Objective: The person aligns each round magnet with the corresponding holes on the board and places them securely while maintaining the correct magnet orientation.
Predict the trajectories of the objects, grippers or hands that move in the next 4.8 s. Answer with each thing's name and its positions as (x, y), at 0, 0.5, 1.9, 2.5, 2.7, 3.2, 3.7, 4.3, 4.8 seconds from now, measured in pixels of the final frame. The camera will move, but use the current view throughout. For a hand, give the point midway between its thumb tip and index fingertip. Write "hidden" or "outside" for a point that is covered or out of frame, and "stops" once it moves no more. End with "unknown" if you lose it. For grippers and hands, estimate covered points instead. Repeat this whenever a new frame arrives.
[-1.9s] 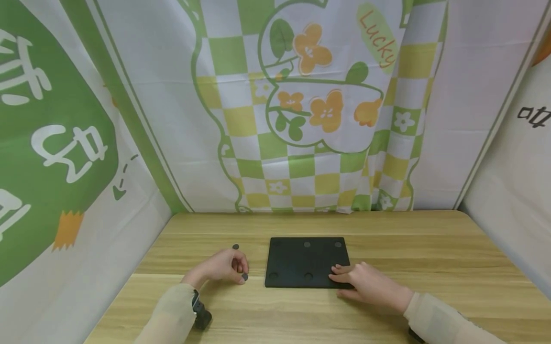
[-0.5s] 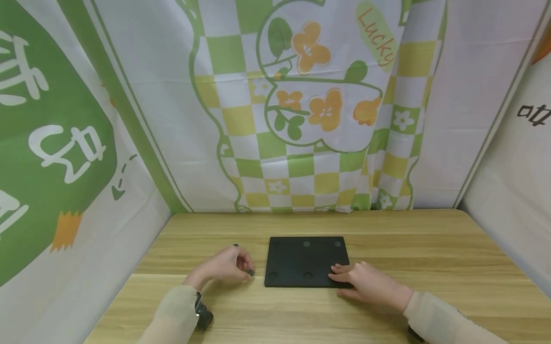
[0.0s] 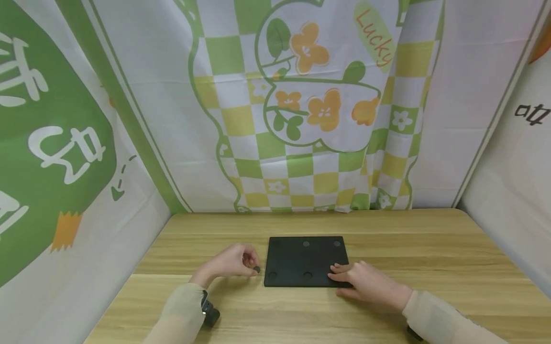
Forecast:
small round dark gray magnet: (257, 269) (264, 268) (281, 269) (291, 269) (293, 269) (298, 270) (302, 270) (306, 271) (307, 271)
left hand: (250, 269) (257, 267) (275, 268) (284, 268) (287, 268) (291, 268) (294, 268) (298, 269) (300, 270)

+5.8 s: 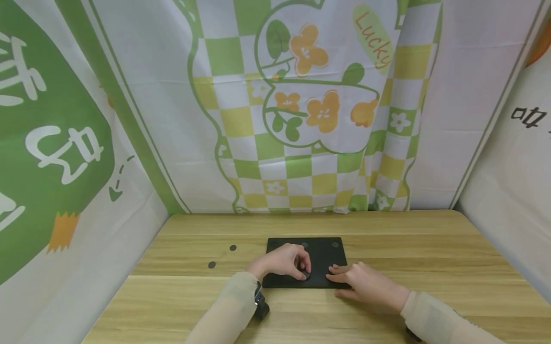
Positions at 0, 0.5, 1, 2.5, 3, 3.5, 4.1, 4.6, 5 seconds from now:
left hand: (299, 273) (299, 274) (299, 273) (288, 259) (271, 252) (257, 249) (242, 250) (233, 249) (228, 248)

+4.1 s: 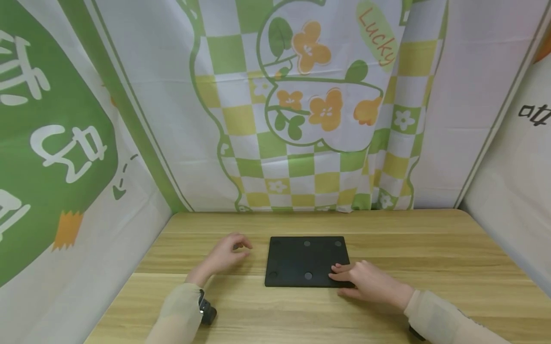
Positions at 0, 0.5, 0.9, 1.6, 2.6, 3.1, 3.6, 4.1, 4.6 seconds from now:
left hand: (244, 248) (236, 247) (230, 247) (222, 247) (213, 254) (211, 257) (211, 259) stops

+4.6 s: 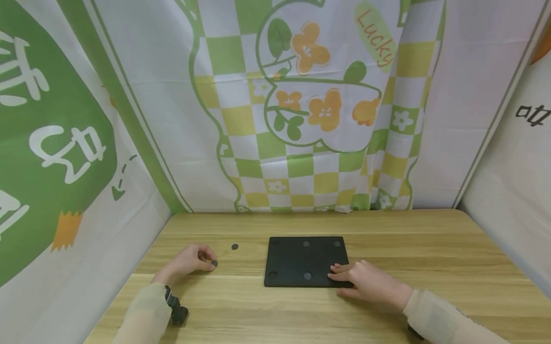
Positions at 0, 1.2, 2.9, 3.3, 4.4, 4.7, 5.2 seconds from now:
small round dark gray magnet: (214, 263) (215, 262) (230, 256) (237, 255) (251, 256) (253, 257) (259, 259)
left hand: (209, 261) (210, 261) (225, 255) (231, 254) (245, 255) (247, 256) (252, 259)

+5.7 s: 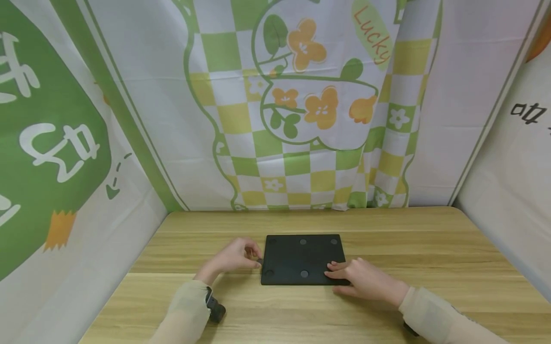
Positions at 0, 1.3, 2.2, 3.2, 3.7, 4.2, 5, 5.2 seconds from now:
small round dark gray magnet: (260, 261) (269, 269) stops
left hand: (254, 260) (263, 268) stops

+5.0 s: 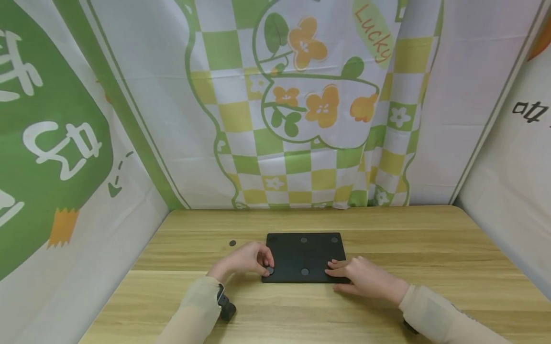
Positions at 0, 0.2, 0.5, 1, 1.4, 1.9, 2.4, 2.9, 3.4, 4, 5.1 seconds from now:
left hand: (263, 268) (263, 268) (263, 269) (259, 267) (256, 262) (251, 256) (247, 251) (242, 248) (237, 246) (233, 243) (230, 242)

